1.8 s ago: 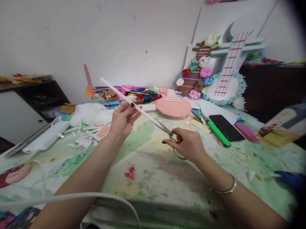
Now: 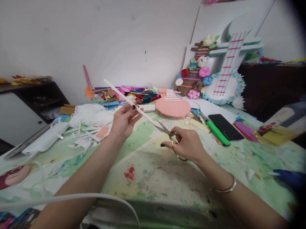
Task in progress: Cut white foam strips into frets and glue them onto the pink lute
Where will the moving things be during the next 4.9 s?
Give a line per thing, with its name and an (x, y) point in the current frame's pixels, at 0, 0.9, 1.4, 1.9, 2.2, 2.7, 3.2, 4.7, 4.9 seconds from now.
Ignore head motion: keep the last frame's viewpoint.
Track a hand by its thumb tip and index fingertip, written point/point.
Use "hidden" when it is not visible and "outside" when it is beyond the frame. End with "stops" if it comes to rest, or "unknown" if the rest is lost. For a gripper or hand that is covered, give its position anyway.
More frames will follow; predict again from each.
long white foam strip: (133, 105) (140, 110) (138, 107) (142, 110) (143, 111) (144, 112) (142, 111) (148, 115) (150, 116)
left hand: (136, 107)/(134, 105) (142, 110)/(141, 108) (144, 112)/(143, 109) (149, 115)/(147, 113) (149, 115)/(147, 113) (149, 115)/(147, 113) (150, 117)/(148, 114) (159, 124)/(156, 122) (160, 126)/(156, 125)

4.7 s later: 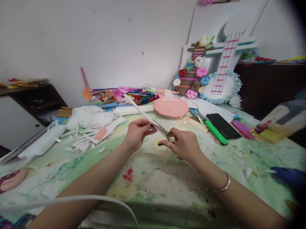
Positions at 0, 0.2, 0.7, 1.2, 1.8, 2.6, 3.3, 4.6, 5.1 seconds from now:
long white foam strip: (145, 116) (147, 117) (148, 118) (149, 118) (151, 117) (151, 120) (156, 125) stops
left hand: (156, 124)/(153, 123) (157, 126)/(154, 125) (158, 128)/(154, 127) (158, 127)/(155, 127) (160, 130)/(158, 128) (160, 129)/(160, 126) (164, 134)/(165, 132) (161, 131)/(161, 129) (161, 131)/(161, 128)

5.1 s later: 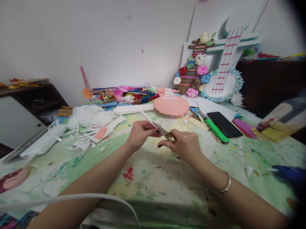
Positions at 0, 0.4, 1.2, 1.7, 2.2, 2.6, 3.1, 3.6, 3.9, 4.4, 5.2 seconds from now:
long white foam strip: (155, 126) (156, 125) (157, 125) (153, 118) (146, 113) (139, 111) (138, 110) (134, 108) (136, 110) (135, 103) (125, 109)
gold-handled scissors: (168, 135) (170, 133) (170, 134) (166, 139) (169, 135) (166, 135) (166, 136) (166, 135) (166, 135) (187, 123) (190, 128)
left hand: (161, 130)/(161, 127) (161, 130)/(161, 127) (160, 128)/(160, 125) (154, 130)/(157, 129) (156, 122)/(156, 124) (148, 115)/(147, 118) (148, 115)/(146, 118) (146, 114)/(145, 118) (146, 114)/(145, 118) (141, 111)/(142, 116) (131, 109)/(133, 113)
right hand: (158, 141)/(172, 139) (159, 141)/(172, 137) (160, 137)/(169, 139) (157, 144)/(159, 147) (159, 140)/(161, 140) (162, 143)/(164, 141) (158, 145)/(164, 137) (158, 143)/(167, 139) (159, 144)/(169, 140) (185, 128)/(187, 127) (151, 129)/(150, 136)

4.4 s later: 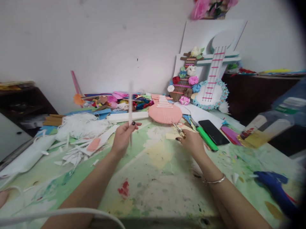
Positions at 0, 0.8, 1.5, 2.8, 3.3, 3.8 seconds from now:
long white foam strip: (131, 116) (121, 121) (183, 135) hidden hidden (240, 208)
pink lute: (165, 111) (165, 111) (165, 111) (167, 111) (159, 165) (158, 163)
left hand: (137, 124)/(138, 128) (126, 121)/(129, 125) (191, 165)/(191, 169) unknown
right hand: (179, 137)/(181, 136) (147, 142)/(146, 149) (180, 164)/(181, 135) (183, 120)/(181, 123) (193, 189)/(191, 188) (204, 192)/(196, 193)

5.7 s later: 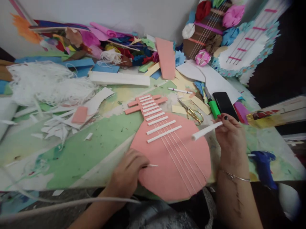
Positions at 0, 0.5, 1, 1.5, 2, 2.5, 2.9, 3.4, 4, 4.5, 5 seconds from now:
long white foam strip: (208, 130) (195, 139) (183, 137) (184, 150) (181, 149) (181, 146) (181, 142) (182, 136) stops
right hand: (222, 119)/(225, 116) (214, 120)/(216, 119) (208, 122)/(207, 120) (207, 123)/(207, 121) (205, 123)/(205, 121) (206, 123)/(207, 120) (207, 122)/(209, 117) (209, 122)/(211, 116) (206, 123)/(210, 116) stops

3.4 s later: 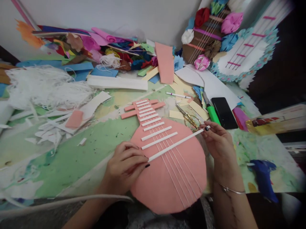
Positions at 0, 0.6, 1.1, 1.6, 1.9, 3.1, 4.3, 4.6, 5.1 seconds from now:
gold-handled scissors: (188, 118) (188, 118) (188, 118) (188, 118) (188, 118) (198, 114) (216, 166) (213, 164) (211, 162)
left hand: (146, 161)/(150, 161) (139, 166)/(137, 169) (150, 164)/(157, 162) (174, 148)/(178, 143) (171, 147)/(182, 141) (170, 148)/(181, 142) (170, 148)/(182, 142) stops
right hand: (205, 129)/(208, 123) (202, 130)/(206, 123) (202, 131)/(206, 123) (201, 131)/(205, 123) (200, 130)/(202, 123) (203, 123)/(203, 122) (208, 168)/(216, 177) (203, 165)/(215, 175) (201, 162)/(213, 172)

